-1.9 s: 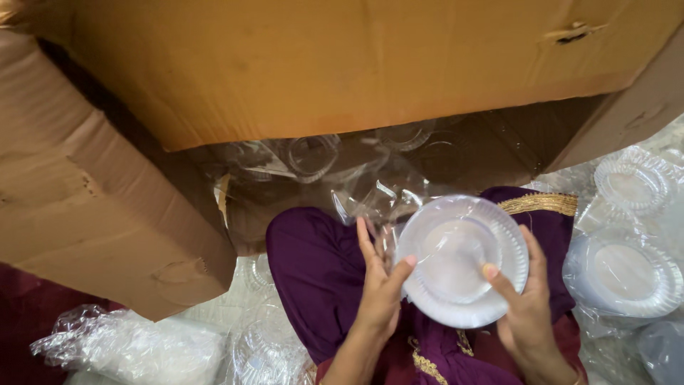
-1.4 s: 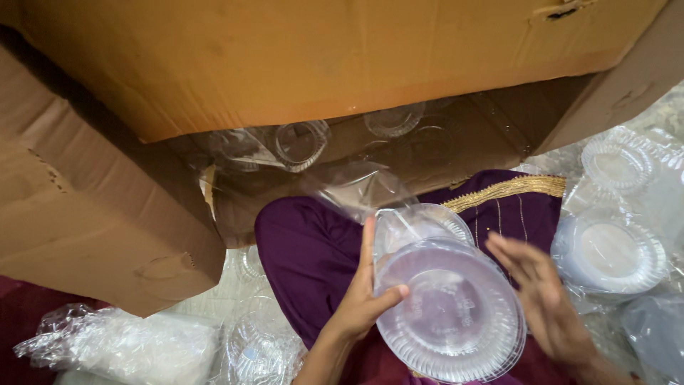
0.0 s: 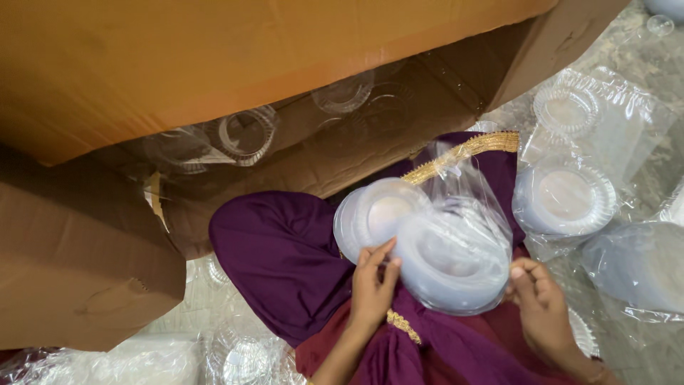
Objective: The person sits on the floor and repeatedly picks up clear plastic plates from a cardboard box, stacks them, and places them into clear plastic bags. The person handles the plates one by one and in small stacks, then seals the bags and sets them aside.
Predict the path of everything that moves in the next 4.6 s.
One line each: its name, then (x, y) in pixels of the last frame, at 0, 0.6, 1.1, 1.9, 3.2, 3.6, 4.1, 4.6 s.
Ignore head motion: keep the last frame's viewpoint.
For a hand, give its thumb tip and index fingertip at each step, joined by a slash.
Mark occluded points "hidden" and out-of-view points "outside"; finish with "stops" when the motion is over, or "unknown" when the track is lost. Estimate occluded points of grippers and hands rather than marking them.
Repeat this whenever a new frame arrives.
stack of clear plastic plates: (452, 260) (504, 223) (507, 221) (510, 159) (496, 142) (469, 170) (588, 205) (580, 185)
clear plastic bag: (454, 230) (495, 191) (505, 197) (507, 159) (495, 147) (472, 172) (585, 211) (578, 193)
left hand: (397, 263)/(394, 244) (481, 247)/(463, 193) (457, 200)/(457, 194) (530, 213)/(540, 182) (477, 220)/(487, 208) (515, 257)/(540, 247) (552, 277)/(574, 270) (518, 264)/(536, 252)
right hand: (516, 274)/(508, 271) (557, 230)/(547, 213) (542, 225)/(524, 212) (559, 171)/(555, 161) (526, 168)/(509, 162) (524, 191)/(504, 179) (601, 227)/(590, 219) (587, 218)/(585, 224)

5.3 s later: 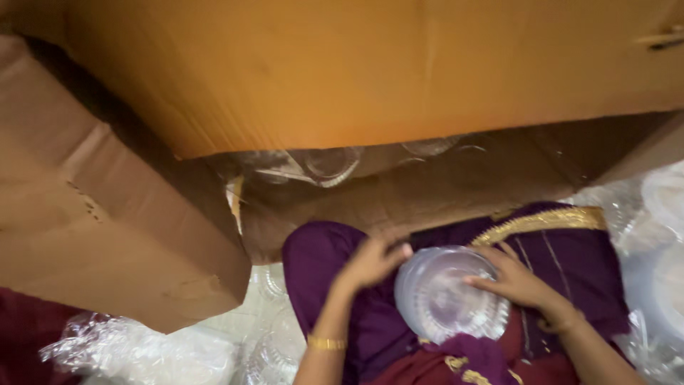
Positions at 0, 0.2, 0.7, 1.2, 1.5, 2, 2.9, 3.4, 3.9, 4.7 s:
clear plastic plate: (328, 163) (328, 163) (369, 164) (410, 166) (451, 200) (428, 232) (308, 266) (343, 260) (342, 256) (392, 241)
clear plastic plate: hidden hidden hidden hidden (469, 198) (544, 206) (595, 209) stops
left hand: (414, 243)/(404, 214) (301, 130)/(275, 126) (326, 142)/(310, 141) (394, 155)/(388, 152) (420, 204)/(415, 202) (388, 247)/(387, 238) (292, 253)/(296, 232) (312, 248)/(316, 229) (312, 246)/(316, 227) (354, 230)/(369, 217)
right hand: (455, 278)/(453, 245) (478, 264)/(466, 243) (470, 252)/(458, 229) (484, 248)/(474, 229) (520, 232)/(523, 199) (584, 238)/(574, 224) (455, 256)/(443, 241) (412, 246)/(410, 221) (421, 229)/(413, 209) (490, 267)/(482, 250)

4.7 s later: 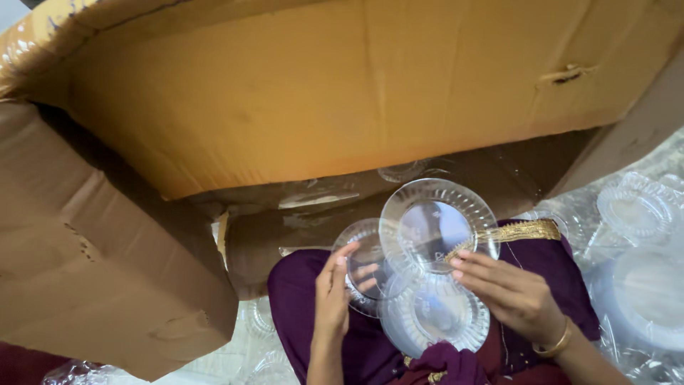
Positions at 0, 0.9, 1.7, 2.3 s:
clear plastic plate: (376, 267) (403, 277) (400, 283) outside
clear plastic plate: (438, 232) (420, 273) (413, 285) outside
left hand: (339, 258)/(354, 245) (364, 272)/(371, 255) (360, 279)/(363, 254) outside/(253, 365)
right hand: (469, 286)/(458, 269) (409, 245)/(398, 241) (406, 237)/(388, 239) (424, 225)/(438, 222)

